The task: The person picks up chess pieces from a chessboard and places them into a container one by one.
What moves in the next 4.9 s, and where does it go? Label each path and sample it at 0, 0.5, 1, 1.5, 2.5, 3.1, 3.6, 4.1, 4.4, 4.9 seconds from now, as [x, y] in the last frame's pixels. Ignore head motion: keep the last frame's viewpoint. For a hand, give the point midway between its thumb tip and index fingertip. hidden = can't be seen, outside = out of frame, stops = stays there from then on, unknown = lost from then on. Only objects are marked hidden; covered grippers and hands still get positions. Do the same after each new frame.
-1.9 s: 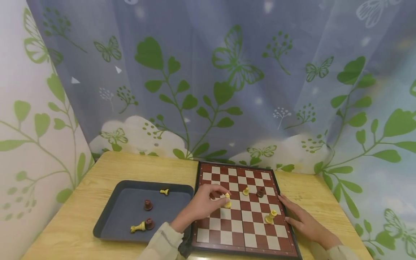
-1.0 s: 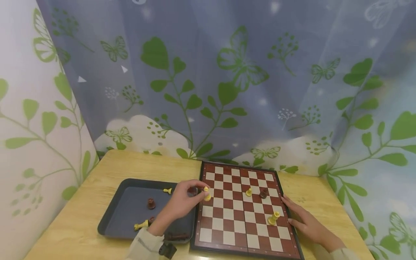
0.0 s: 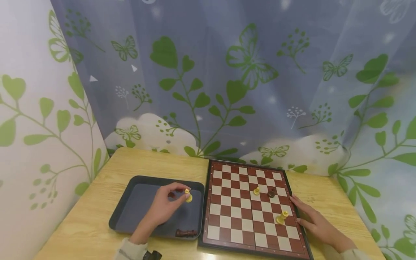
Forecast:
yellow chess bishop: [188, 196] [180, 198] [177, 200] [176, 202] hidden [167, 215] stops
left hand: [192, 189] [184, 191] [182, 193] [182, 196] [197, 195] [224, 199] [248, 206] [263, 209] [266, 212] [275, 210]

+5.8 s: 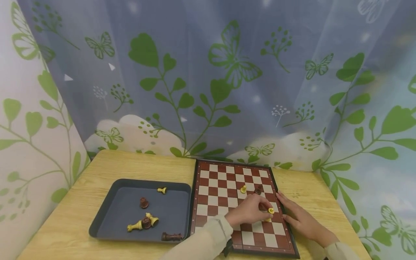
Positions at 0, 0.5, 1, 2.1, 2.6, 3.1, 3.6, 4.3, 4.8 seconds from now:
tall yellow chess queen: [270, 214] [269, 214] [267, 205] [242, 197] [213, 192] [198, 189] [188, 189] [173, 193] [164, 201]
left hand: [270, 209] [269, 207] [268, 198] [244, 190] [217, 184] [203, 180] [194, 180] [180, 184] [173, 191]

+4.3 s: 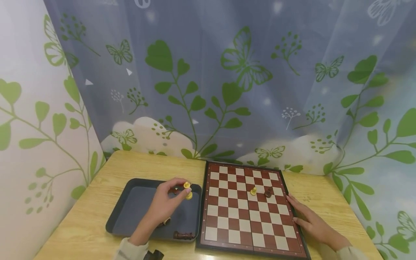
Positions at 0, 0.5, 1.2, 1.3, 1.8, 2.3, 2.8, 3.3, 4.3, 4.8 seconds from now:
tall yellow chess queen: [188, 191] [179, 198] [178, 205] [178, 205] [179, 205] [188, 207] stops
left hand: [192, 183] [185, 190] [183, 197] [184, 198] [184, 199] [180, 194] [190, 196] [204, 196] [236, 187] [245, 186]

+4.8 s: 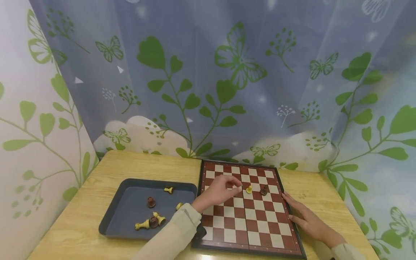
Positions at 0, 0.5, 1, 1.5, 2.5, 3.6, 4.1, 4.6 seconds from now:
small yellow chess pawn: [249, 189] [249, 189] [249, 189] [250, 188] [248, 185] [237, 185] [227, 185] [217, 185]
left hand: [240, 185] [245, 184] [249, 184] [250, 186] [249, 182] [239, 182] [230, 183] [221, 183]

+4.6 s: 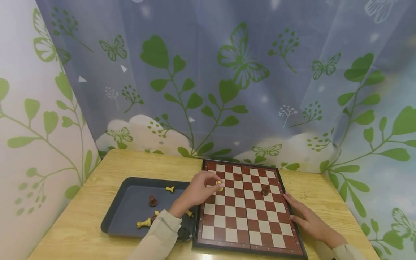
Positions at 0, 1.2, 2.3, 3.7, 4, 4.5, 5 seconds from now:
small yellow chess pawn: [219, 185] [193, 188] [175, 202] [186, 214] stops
left hand: [223, 182] [198, 184] [182, 196] [182, 201] [182, 200] [191, 198] [216, 185]

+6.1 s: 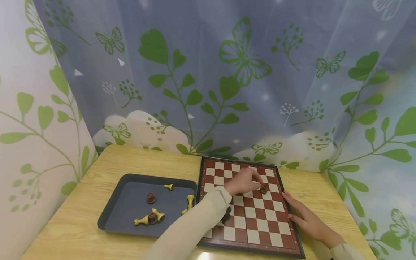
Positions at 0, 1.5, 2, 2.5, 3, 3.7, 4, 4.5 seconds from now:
dark brown chess piece: [263, 188] [265, 179] [260, 177] [255, 177] [244, 175] [232, 174] [229, 174] [220, 179]
left hand: [258, 181] [265, 175] [260, 173] [256, 172] [246, 170] [233, 169] [230, 170] [223, 176]

